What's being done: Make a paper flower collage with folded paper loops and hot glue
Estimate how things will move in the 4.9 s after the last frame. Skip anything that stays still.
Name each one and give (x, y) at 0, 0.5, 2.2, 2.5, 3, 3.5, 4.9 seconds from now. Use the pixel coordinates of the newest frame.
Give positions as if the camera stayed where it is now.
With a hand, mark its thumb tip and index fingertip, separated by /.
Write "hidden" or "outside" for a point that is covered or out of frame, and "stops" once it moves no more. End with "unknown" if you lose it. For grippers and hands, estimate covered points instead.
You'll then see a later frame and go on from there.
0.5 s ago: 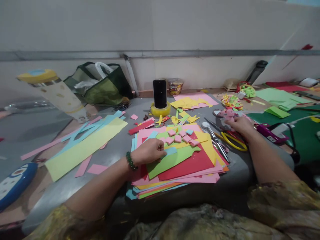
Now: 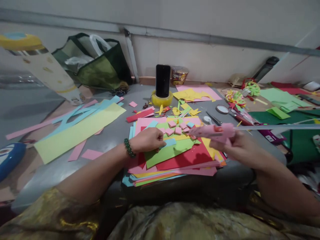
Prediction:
pink hot glue gun: (216, 133) (192, 137) (237, 115) (240, 113) stops
light blue paper strip: (170, 142) (170, 142) (166, 119) (170, 123) (171, 123) (174, 125) (174, 128)
left hand: (164, 144)/(158, 146) (164, 144)/(158, 146) (169, 132)/(160, 131) (174, 132)/(162, 134) (174, 128)/(168, 132) (176, 132)/(171, 136) (177, 134)/(169, 138)
right hand: (207, 142)/(208, 140) (187, 146)/(208, 150) (227, 116)/(231, 123) (212, 123)/(211, 121) (174, 133)/(172, 136) (175, 124)/(180, 128) (173, 127)/(181, 122)

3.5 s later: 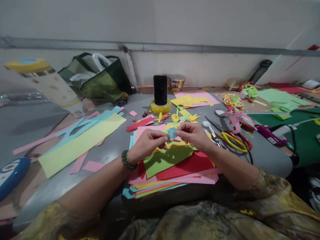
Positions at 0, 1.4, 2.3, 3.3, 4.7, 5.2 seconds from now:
pink hot glue gun: (234, 118) (234, 118) (234, 118) (234, 118) (236, 119) (244, 113)
light blue paper strip: (172, 133) (173, 135) (180, 126) (183, 141) stops
left hand: (174, 140)/(170, 144) (176, 142)/(168, 146) (168, 136)/(167, 138) (154, 134)/(147, 136) (152, 126)/(150, 133) (152, 125)/(153, 129)
right hand: (172, 133)/(178, 135) (171, 135)/(179, 129) (178, 130)/(178, 121) (180, 122)/(186, 127) (234, 122)/(244, 130) (234, 115)/(241, 124)

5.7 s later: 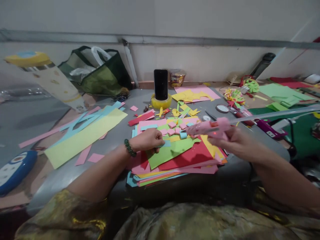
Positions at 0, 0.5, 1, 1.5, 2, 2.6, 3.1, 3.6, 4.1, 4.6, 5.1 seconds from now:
pink hot glue gun: (221, 119) (186, 138) (186, 139) (225, 118) (239, 111) (223, 118) stops
light blue paper strip: (166, 144) (166, 144) (165, 144) (160, 138) (161, 123) (165, 126) (168, 125) (170, 127) (171, 128) stops
left hand: (164, 145)/(159, 147) (161, 146)/(157, 149) (162, 147)/(158, 149) (169, 141)/(157, 142) (164, 129)/(155, 131) (168, 129)/(163, 132) (172, 128)/(164, 134) (169, 131)/(168, 138) (170, 133)/(166, 141) (173, 134)/(171, 135) (175, 133)/(169, 137)

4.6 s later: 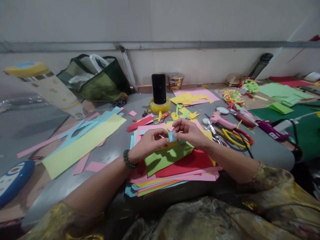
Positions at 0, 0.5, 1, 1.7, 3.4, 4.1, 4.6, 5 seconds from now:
pink hot glue gun: (222, 121) (222, 121) (222, 121) (222, 121) hidden (242, 118) (242, 118) (237, 116)
light blue paper strip: (171, 137) (171, 136) (171, 135) (181, 130) stops
light blue paper strip: hidden hidden hidden hidden (149, 132) (145, 139) (167, 142) (166, 149)
left hand: (172, 140)/(170, 141) (174, 139)/(168, 143) (173, 138)/(169, 142) (158, 128)/(158, 129) (149, 134)/(148, 131) (147, 128)/(144, 132) (173, 149)/(163, 151) (167, 151)/(159, 154)
right hand: (173, 136)/(174, 127) (172, 136)/(172, 128) (171, 136)/(174, 127) (220, 110)/(219, 110) unknown

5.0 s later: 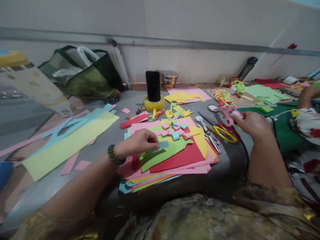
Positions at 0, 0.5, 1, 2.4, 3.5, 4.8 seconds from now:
pink hot glue gun: (227, 114) (242, 106) (179, 138) (240, 99) hidden (228, 114)
light blue paper strip: (162, 145) (160, 147) (160, 146) (155, 142) (154, 128) (167, 131)
left hand: (162, 147)/(154, 150) (159, 149)/(152, 149) (159, 150)/(153, 146) (159, 147)/(147, 145) (161, 133)/(150, 131) (165, 135)/(163, 141)
right hand: (228, 115)/(236, 124) (227, 109)/(229, 114) (175, 147)/(186, 150) (226, 100)/(229, 109) unknown

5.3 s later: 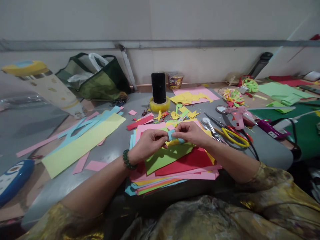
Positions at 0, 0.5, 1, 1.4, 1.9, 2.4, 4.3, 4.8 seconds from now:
pink hot glue gun: (237, 117) (237, 117) (237, 117) (237, 117) (237, 117) (237, 117) (237, 117) (240, 111)
light blue paper strip: (171, 135) (173, 138) (180, 133) stops
light blue paper strip: hidden hidden (150, 134) (150, 134) (150, 134) (144, 141) (170, 135) (153, 150)
left hand: (169, 139)/(168, 144) (171, 141)/(172, 145) (149, 128)/(148, 128) (147, 129)/(144, 128) (147, 134)/(144, 134) (148, 136)/(143, 133) (170, 135)/(156, 142) (161, 149)/(149, 147)
right hand: (168, 136)/(178, 136) (173, 137)/(173, 127) (180, 131)/(179, 123) (186, 119)/(187, 121) (188, 114)/(188, 118) (186, 116)/(186, 120) (203, 124)/(210, 127) (233, 113)/(245, 119)

